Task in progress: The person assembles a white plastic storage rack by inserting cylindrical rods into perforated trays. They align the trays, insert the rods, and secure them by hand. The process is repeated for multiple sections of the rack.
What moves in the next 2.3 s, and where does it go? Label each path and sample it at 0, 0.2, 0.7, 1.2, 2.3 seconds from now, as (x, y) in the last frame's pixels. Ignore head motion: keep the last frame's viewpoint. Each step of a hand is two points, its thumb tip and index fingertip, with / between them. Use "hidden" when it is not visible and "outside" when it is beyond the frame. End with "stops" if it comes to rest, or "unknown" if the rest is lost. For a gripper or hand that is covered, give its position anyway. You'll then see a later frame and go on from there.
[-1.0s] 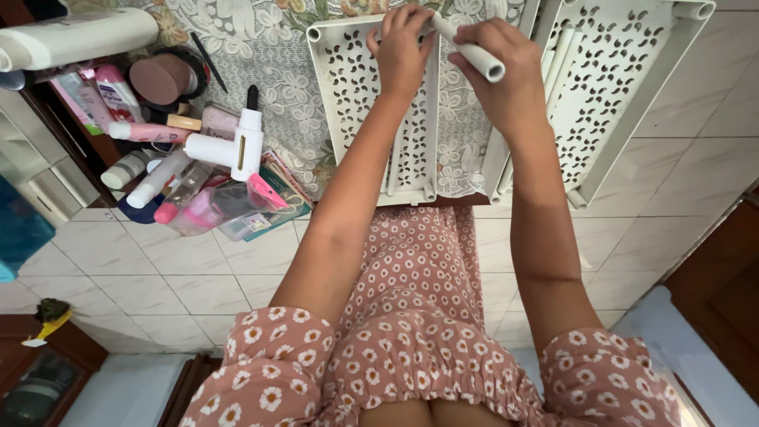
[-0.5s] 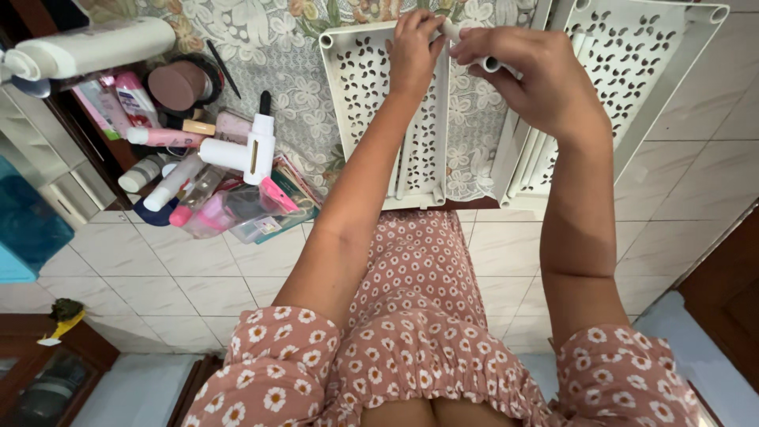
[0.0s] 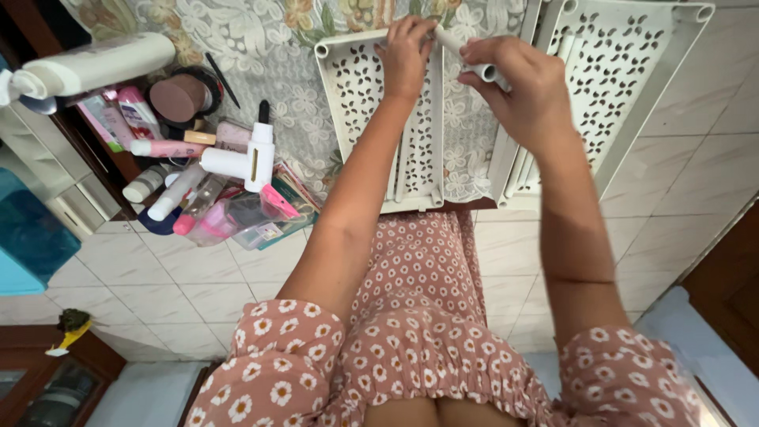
white plastic rod: (464, 52) (464, 57) (463, 53) (461, 55) (454, 67)
right hand: (458, 73)/(468, 56) (488, 84)/(471, 68) (491, 72)/(488, 60) (430, 55)/(446, 68) (424, 42)/(445, 61)

